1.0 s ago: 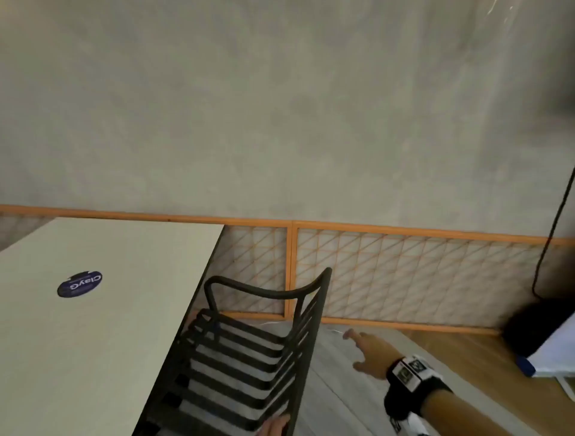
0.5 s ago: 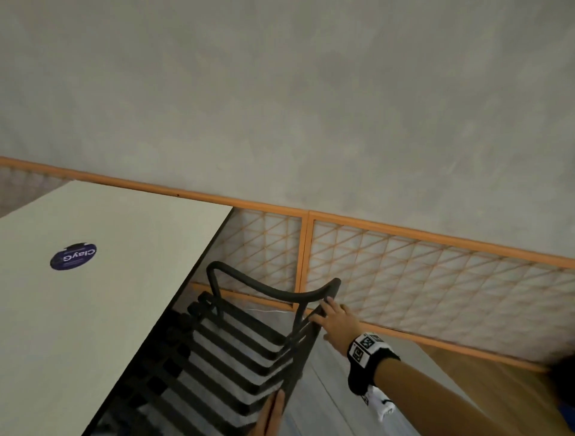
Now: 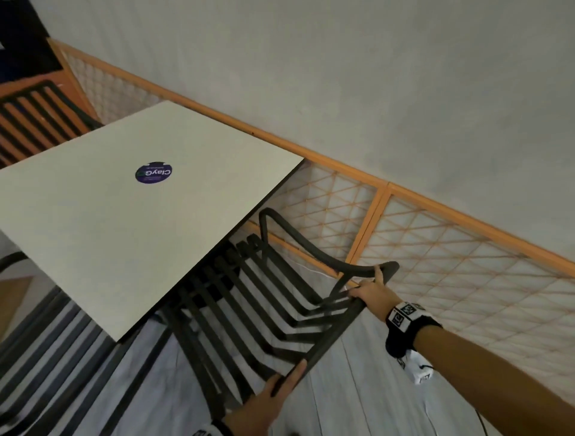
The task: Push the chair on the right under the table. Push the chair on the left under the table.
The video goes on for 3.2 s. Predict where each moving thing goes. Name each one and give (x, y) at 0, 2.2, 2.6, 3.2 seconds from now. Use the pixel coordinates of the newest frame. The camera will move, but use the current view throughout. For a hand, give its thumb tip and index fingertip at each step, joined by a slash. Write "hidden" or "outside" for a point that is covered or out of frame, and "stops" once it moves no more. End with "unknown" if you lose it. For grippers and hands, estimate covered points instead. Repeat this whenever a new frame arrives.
dark slatted armchair: (279, 319) (203, 310) stops
dark slatted armchair: (63, 369) (63, 369) (2, 383) outside

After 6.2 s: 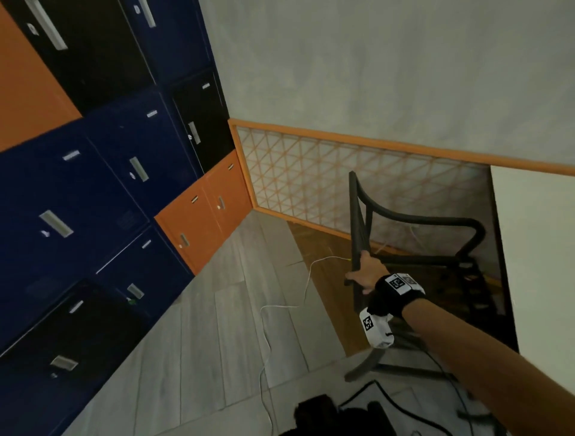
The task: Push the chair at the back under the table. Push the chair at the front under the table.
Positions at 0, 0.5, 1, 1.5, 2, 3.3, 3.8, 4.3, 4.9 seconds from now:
dark slatted armchair: (408, 273) (398, 253) (388, 235) (396, 238) (430, 239) (425, 253) (429, 248) (423, 259) (423, 259)

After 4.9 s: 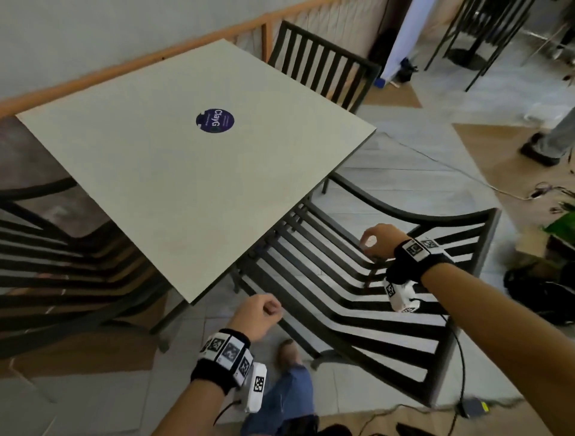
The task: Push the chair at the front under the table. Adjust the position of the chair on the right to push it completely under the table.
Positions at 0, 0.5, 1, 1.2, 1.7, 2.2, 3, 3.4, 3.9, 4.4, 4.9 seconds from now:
dark slatted armchair: (322, 75) (322, 75) (322, 75) (322, 75) (322, 75) (322, 75) (322, 75) (322, 75) (326, 84) stops
dark slatted armchair: (355, 292) (355, 292) (363, 290) (364, 290) (362, 298) (356, 197) stops
left hand: (281, 315)/(281, 310) (290, 296)/(274, 311) (301, 305)/(274, 294) (303, 310)/(275, 300) (300, 312)/(274, 310) (353, 235)/(341, 232) (433, 110)/(418, 98) (387, 95)/(373, 90) (358, 109)/(342, 105) (365, 111)/(357, 110) (365, 107)/(354, 106)
right hand: (366, 251)/(364, 244) (382, 222)/(379, 215) (394, 216)/(385, 204) (396, 220)/(385, 208) (400, 223)/(387, 211) (412, 176)/(409, 159) (452, 72)/(442, 61) (407, 56)/(396, 47) (362, 64)/(354, 46) (368, 66)/(361, 45) (363, 66)/(358, 43)

